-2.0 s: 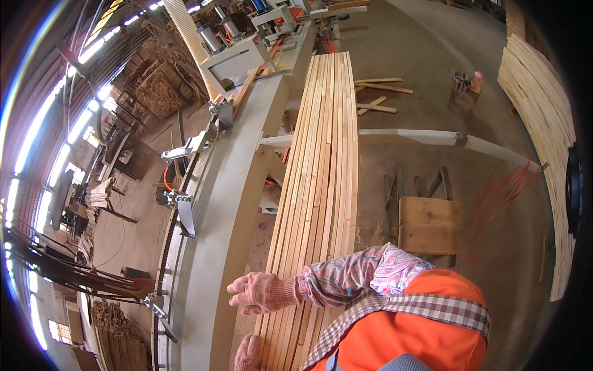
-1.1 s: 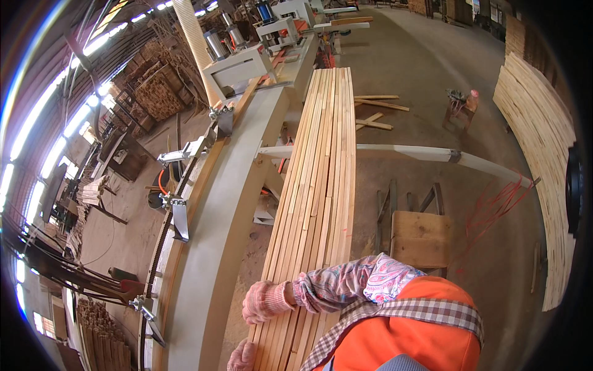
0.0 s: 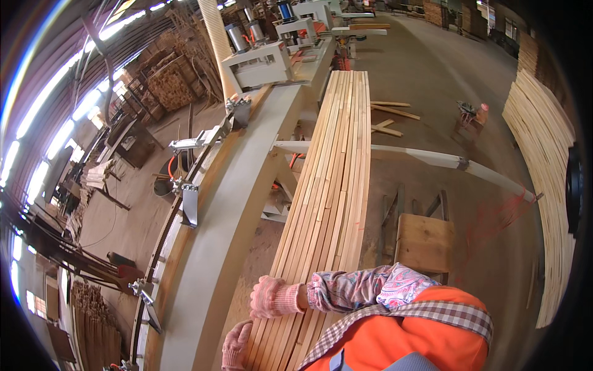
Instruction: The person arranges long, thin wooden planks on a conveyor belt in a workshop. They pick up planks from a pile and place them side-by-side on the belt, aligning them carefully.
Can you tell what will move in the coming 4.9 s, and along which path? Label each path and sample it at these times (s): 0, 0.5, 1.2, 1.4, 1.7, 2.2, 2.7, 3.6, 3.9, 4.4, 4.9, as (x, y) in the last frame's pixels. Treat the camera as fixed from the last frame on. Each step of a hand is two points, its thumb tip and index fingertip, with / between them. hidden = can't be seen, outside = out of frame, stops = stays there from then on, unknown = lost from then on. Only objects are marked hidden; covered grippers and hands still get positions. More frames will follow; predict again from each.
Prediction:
long wooden plank: (197, 219) (197, 219) (243, 225) (254, 213) (287, 195) (288, 201) (283, 207) stops
left hand: (249, 329)/(250, 324) (252, 330)/(256, 325) (224, 328)/(200, 328) (218, 328)/(204, 329) (217, 329)/(225, 341) (238, 336)/(247, 342) (243, 331)/(251, 335) (245, 331)/(252, 333) (245, 331)/(252, 332) (246, 341)/(248, 335) (244, 328)/(245, 328)
right hand: (265, 316)/(267, 312) (263, 315)/(266, 312) (261, 319)/(266, 307) (258, 318)/(264, 306) (249, 315)/(253, 308) (244, 316)/(239, 309) (255, 318)/(247, 308) (256, 317)/(255, 309) (257, 317)/(253, 309) (256, 316)/(258, 308) (257, 316)/(264, 305)

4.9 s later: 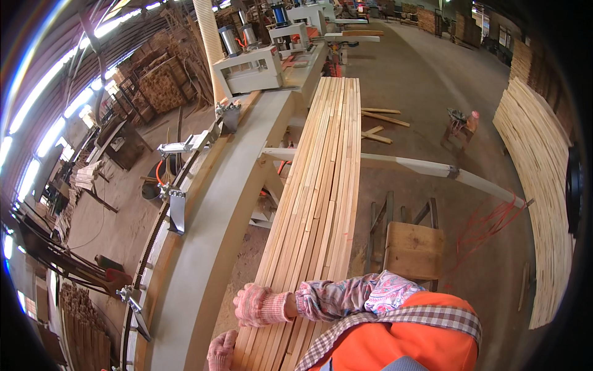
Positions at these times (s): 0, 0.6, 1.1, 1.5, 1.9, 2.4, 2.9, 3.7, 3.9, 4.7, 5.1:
long wooden plank: (188, 217) (188, 217) (241, 222) (263, 223) stops
left hand: (233, 336)/(233, 336) (239, 328)/(235, 323) (201, 327)/(197, 334) (208, 328)/(218, 342) (232, 337)/(239, 340) (236, 337)/(241, 341) (235, 339)/(237, 341) (233, 331)/(236, 329) (234, 330)/(236, 327) (218, 325)/(213, 321) (205, 325)/(189, 325)
right hand: (246, 325)/(253, 314) (247, 323)/(250, 314) (247, 324)/(254, 316) (243, 327)/(241, 316) (240, 325)/(232, 311) (246, 327)/(235, 314) (245, 326)/(240, 312) (244, 324)/(246, 311) stops

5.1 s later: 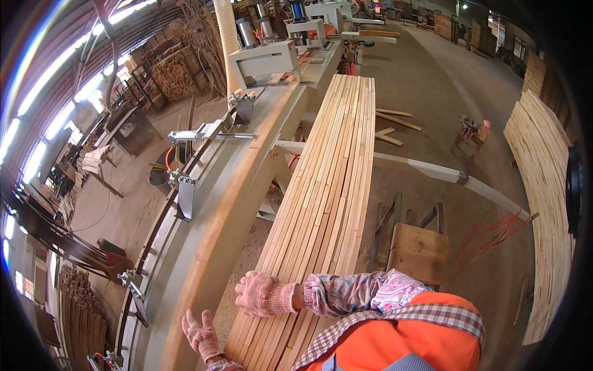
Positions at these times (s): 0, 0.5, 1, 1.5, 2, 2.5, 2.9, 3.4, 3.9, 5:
long wooden plank: (223, 213) (256, 213) (268, 214) (270, 215) (270, 216) (272, 215) (272, 215) (272, 215) (272, 215) hidden
long wooden plank: hidden hidden hidden (194, 212) (194, 212) (194, 212) (194, 212) (194, 212) (194, 212) (262, 214)
left hand: (206, 314)/(189, 313) (207, 312)/(202, 323) (209, 314)/(212, 329) (230, 321)/(236, 331) (232, 325)/(237, 334) (232, 321)/(237, 330) (232, 326)/(237, 335) (232, 326)/(237, 333) (226, 319)/(231, 315) (210, 311)/(209, 325)
right hand: (247, 314)/(248, 302) (248, 313)/(250, 303) (241, 308)/(241, 298) (243, 308)/(235, 296) (243, 311)/(236, 300) (246, 309)/(242, 296) (246, 309)/(243, 297) (246, 309)/(244, 295) (247, 309)/(246, 294) (246, 309)/(240, 293)

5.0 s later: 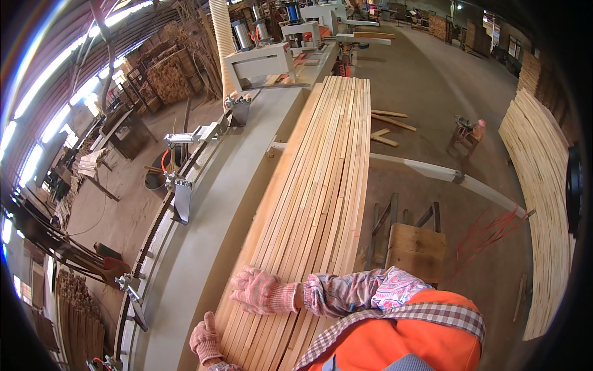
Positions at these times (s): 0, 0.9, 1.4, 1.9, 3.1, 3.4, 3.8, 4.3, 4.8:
long wooden plank: hidden (191, 213) (191, 213) (191, 213) (191, 213) (191, 213) (191, 213) (248, 214) (257, 215)
left hand: (209, 314)/(208, 328) (225, 331)/(225, 338) (225, 329)/(230, 335) (228, 323)/(233, 330) (208, 318)/(209, 320) (210, 319)/(191, 315) (212, 319)/(187, 314) (203, 315)/(196, 323) (203, 316)/(204, 333)

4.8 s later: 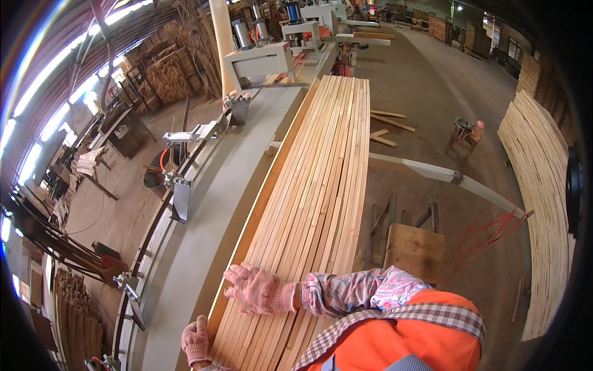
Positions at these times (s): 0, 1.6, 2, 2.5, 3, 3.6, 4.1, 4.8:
long wooden plank: (254, 215) (258, 216) outside stops
long wooden plank: hidden (190, 213) (190, 213) (190, 213) (190, 213) (199, 301) (197, 364) (188, 366)
left hand: (201, 317)/(202, 334) (219, 321)/(223, 329) (220, 322)/(219, 327) (213, 320)/(213, 315) (199, 323)/(176, 319) (207, 321)/(181, 318) (220, 321)/(201, 319) (213, 316)/(197, 313)
right hand: (242, 310)/(229, 292) (242, 312)/(231, 294) (242, 312)/(233, 295) (239, 309)/(231, 290) (239, 307)/(229, 288) (240, 302)/(231, 288) (248, 294)/(232, 281) (249, 292)/(231, 283)

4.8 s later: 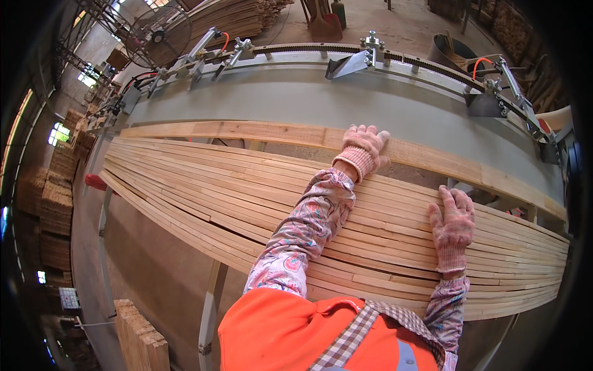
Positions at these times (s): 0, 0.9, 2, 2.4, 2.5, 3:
long wooden plank: (306, 135) (504, 203) (507, 208) (470, 182) stops
left hand: (387, 161)/(382, 141) (371, 166)/(375, 167) (380, 165)/(384, 167) (380, 166)/(391, 166) (388, 170)/(392, 170) (267, 292)/(294, 292)
right hand: (435, 209)/(445, 190) (418, 199)/(427, 185) (413, 193)/(424, 179) (424, 198)/(433, 190) (431, 203)/(437, 192) (414, 140)/(419, 160)

